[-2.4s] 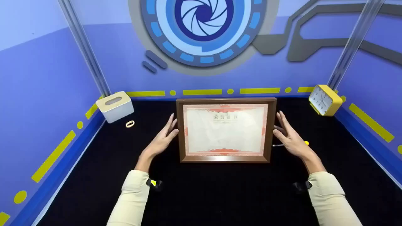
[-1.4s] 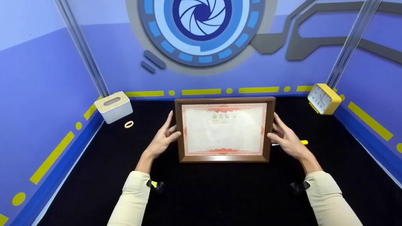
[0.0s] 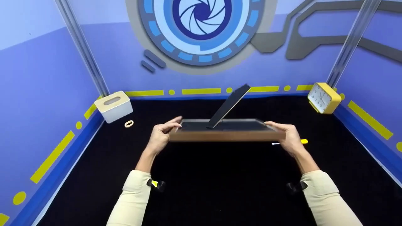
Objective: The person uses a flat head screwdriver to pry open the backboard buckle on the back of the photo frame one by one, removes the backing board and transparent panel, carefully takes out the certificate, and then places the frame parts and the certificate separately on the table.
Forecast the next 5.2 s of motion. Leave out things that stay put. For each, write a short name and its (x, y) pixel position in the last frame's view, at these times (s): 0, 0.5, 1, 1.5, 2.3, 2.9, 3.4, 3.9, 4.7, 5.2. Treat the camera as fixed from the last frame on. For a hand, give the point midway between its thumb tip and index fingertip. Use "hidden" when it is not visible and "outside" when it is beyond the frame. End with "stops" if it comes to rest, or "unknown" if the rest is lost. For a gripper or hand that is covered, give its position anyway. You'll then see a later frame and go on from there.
wooden photo frame: (225, 131) (221, 129) (222, 134) (221, 136) (220, 140) stops
left hand: (183, 131) (180, 129) (185, 137) (188, 141) (190, 146) stops
right hand: (267, 130) (265, 128) (262, 134) (256, 139) (255, 147) unknown

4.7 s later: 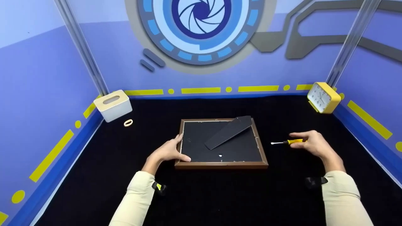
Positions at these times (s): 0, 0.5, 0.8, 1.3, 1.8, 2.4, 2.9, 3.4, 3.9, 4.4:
yellow-handled screwdriver: (290, 142) (290, 143) (291, 144) (290, 144) (289, 142) (291, 133) (293, 130) (276, 121) (247, 120) (225, 125)
right hand: (291, 142) (295, 145) (296, 145) (297, 144) (297, 144) (297, 138) (296, 134) (281, 125) (253, 122) (231, 129)

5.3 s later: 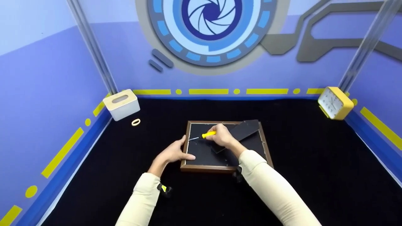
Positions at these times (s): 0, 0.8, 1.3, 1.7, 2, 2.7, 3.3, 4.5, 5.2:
yellow-handled screwdriver: (203, 136) (203, 136) (200, 132) (193, 129) (195, 130) (199, 132) (215, 127) (268, 164) (269, 144)
left hand: (192, 147) (192, 148) (193, 147) (194, 146) (194, 147) (194, 147) (194, 148) (193, 127) (187, 140)
right hand: (210, 139) (210, 139) (205, 134) (199, 129) (192, 127) (205, 133) (218, 130) (267, 161) (267, 147)

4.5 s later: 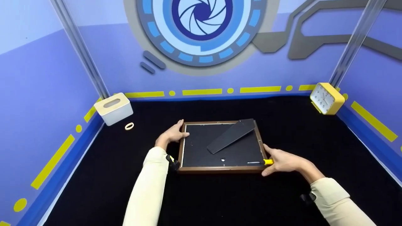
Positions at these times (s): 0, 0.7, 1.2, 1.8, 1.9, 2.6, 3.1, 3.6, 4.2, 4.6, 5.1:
yellow-handled screwdriver: (264, 162) (265, 142) (251, 155) (244, 149) (243, 148) (243, 134) (243, 133) (244, 135) (245, 132) (234, 132) (221, 136)
left hand: (189, 129) (182, 142) (195, 132) (190, 141) (189, 142) (193, 149) (195, 150) (194, 148) stops
right hand: (264, 159) (263, 145) (251, 159) (248, 152) (248, 152) (247, 144) (248, 142) (250, 144) (247, 134) (237, 134) (225, 137)

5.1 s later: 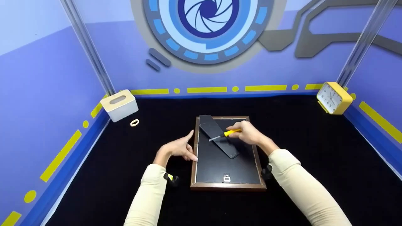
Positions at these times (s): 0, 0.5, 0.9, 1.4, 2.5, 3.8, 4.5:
yellow-handled screwdriver: (225, 134) (215, 138) (216, 140) (216, 139) (212, 136) (201, 133) (205, 133)
right hand: (230, 135) (221, 140) (221, 141) (221, 142) (218, 139) (204, 131) (209, 135)

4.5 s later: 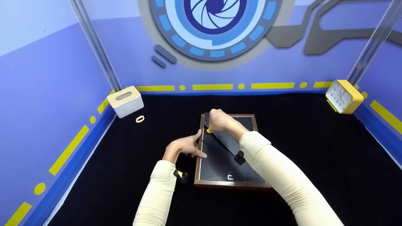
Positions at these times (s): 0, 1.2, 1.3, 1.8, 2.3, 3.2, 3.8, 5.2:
yellow-handled screwdriver: (209, 131) (254, 150) (255, 156) (258, 167) (259, 166) (281, 155) (262, 179) (270, 144)
left hand: (206, 143) (202, 130) (204, 126) (207, 127) (208, 125) (201, 129) (205, 129) (198, 142)
right hand: (214, 133) (257, 157) (259, 165) (261, 175) (263, 174) (276, 159) (262, 175) (275, 149)

